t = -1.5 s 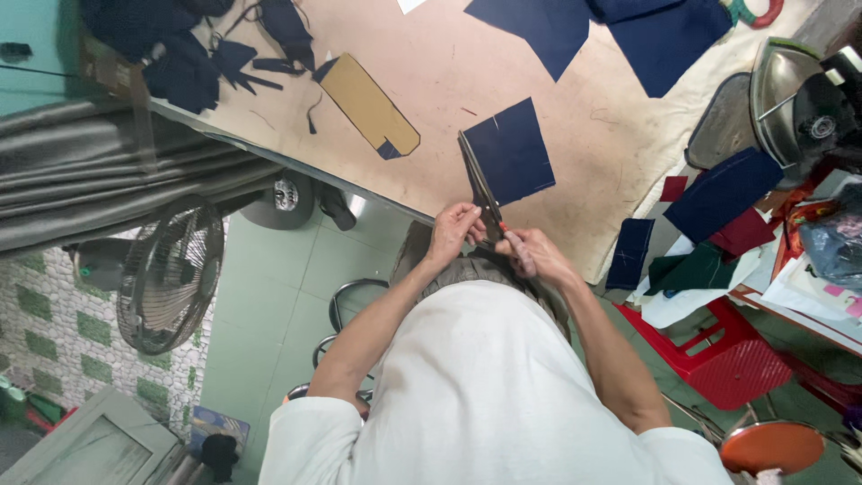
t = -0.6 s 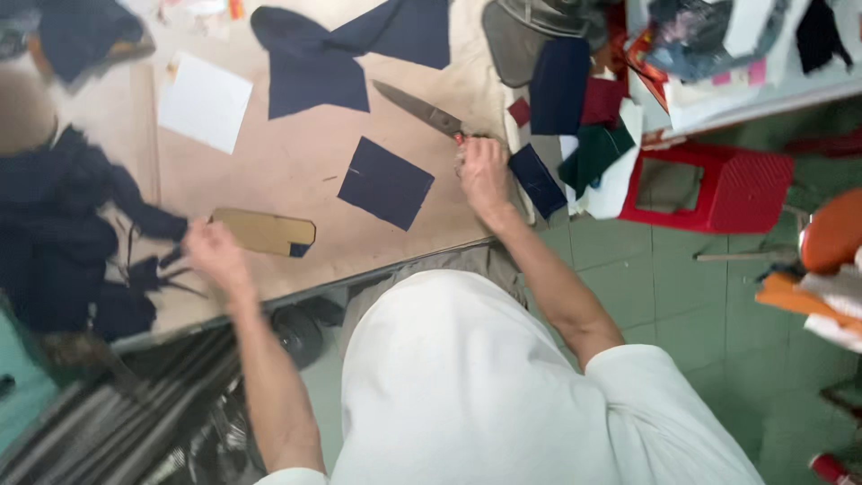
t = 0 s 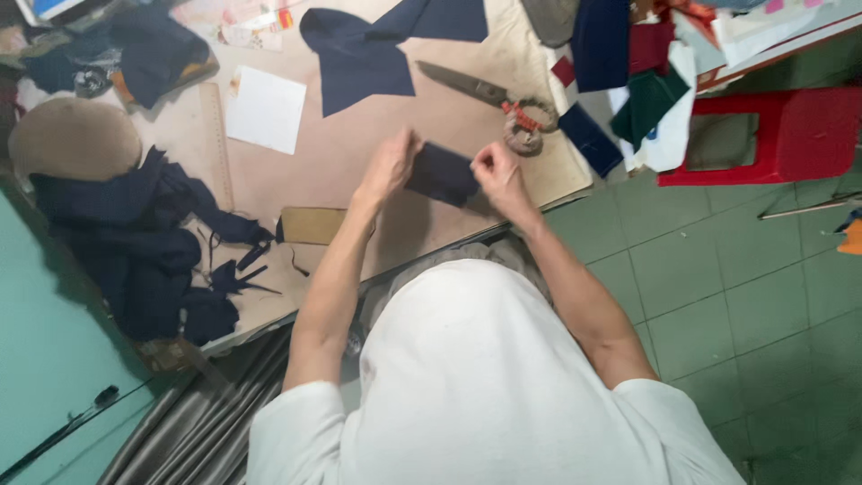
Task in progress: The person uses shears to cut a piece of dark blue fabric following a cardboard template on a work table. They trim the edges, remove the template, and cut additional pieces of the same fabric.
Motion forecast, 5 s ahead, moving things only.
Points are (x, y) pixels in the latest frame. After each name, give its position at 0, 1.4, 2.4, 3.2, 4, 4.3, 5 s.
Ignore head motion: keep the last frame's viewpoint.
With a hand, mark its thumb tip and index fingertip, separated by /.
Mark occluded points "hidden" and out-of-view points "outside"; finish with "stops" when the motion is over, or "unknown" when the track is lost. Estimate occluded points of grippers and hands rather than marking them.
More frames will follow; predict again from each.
small rectangular dark blue fabric piece: (442, 174) (519, 51) stops
tan template with blue fabric corner: (318, 225) (318, 225) (320, 231) (399, 148) (402, 79) stops
long L-shaped dark blue fabric piece: (155, 54) (155, 54) (155, 54) (155, 54) (166, 91) (365, 185) (393, 180)
left hand: (421, 149)/(417, 146) (437, 171)/(433, 157) (234, 248)/(225, 241) (229, 196)/(235, 200) (239, 128)/(247, 123) (426, 211)/(429, 201) (300, 183)/(294, 185)
right hand: (475, 164)/(478, 162) (499, 113)/(506, 91) (355, 230)/(356, 221) (413, 132)/(420, 131) (418, 111)/(425, 105) (437, 178)/(426, 184) (461, 197)/(467, 194)

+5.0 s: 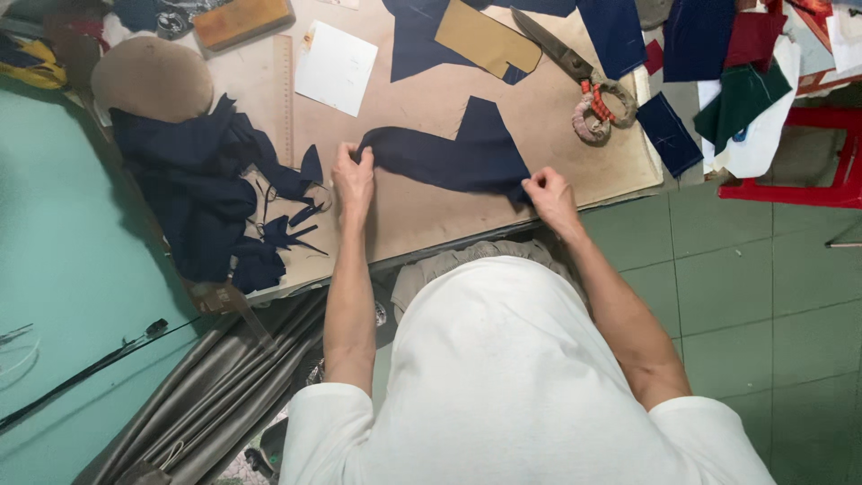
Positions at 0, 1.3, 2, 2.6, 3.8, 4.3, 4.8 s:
long L-shaped dark blue fabric piece: (458, 155) (480, 156) (480, 156) (476, 154) (459, 115) (473, 148) (476, 110)
left hand: (365, 146)/(359, 148) (409, 154)/(401, 144) (374, 191)/(359, 184) (367, 197)/(373, 191) (336, 154)/(343, 149) (372, 193)/(382, 184) (439, 86)/(444, 76)
right hand: (526, 180)/(532, 178) (500, 72)/(505, 67) (547, 84)/(543, 84) (528, 179)/(534, 158) (582, 99)/(576, 96) (572, 166)/(569, 157) (525, 65)/(540, 52)

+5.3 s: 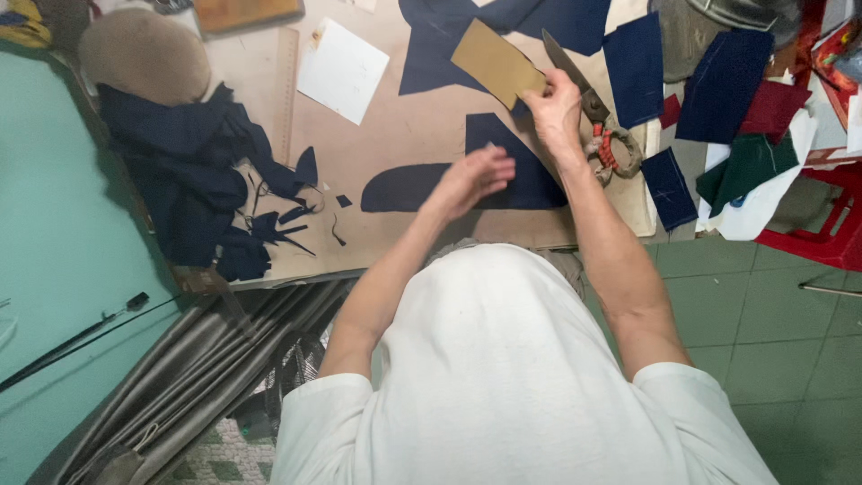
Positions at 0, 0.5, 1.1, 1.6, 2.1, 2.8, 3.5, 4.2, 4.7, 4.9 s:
tan template with blue fabric corner: (500, 65) (466, 162) (473, 231) (462, 194) (445, 191) stops
left hand: (492, 154)/(505, 155) (439, 143)/(444, 134) (475, 229)/(476, 220) (430, 196)/(426, 189) (410, 185)/(407, 177) (414, 194)/(403, 188) (406, 190)/(401, 181) (404, 188)/(399, 183) stops
right hand: (521, 92)/(533, 86) (491, 192)/(495, 181) (478, 231)/(474, 213) (493, 188)/(502, 189) (478, 183)/(487, 181) (475, 162)/(477, 164) (482, 187)/(482, 162) (486, 184)/(490, 173) (487, 177)/(493, 172) (486, 177)/(493, 174)

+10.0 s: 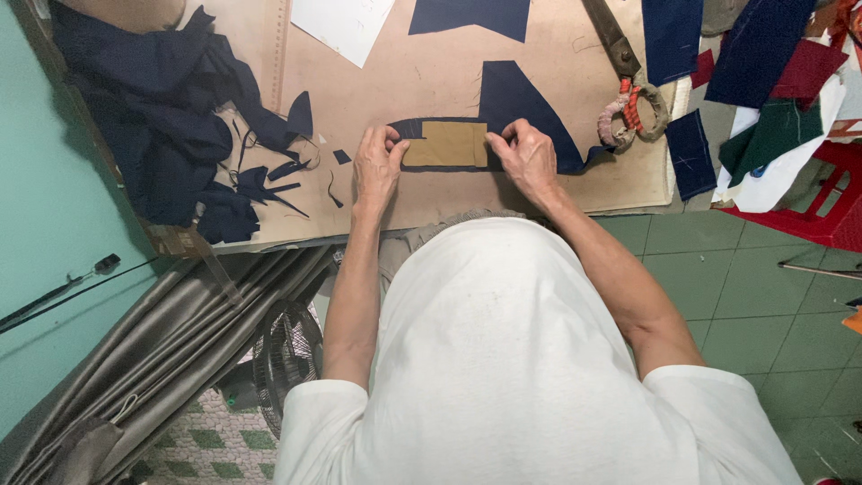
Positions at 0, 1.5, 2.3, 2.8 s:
right hand: (486, 138)/(504, 136) (501, 135)/(506, 136) (525, 122)/(527, 118) (532, 131)/(536, 129)

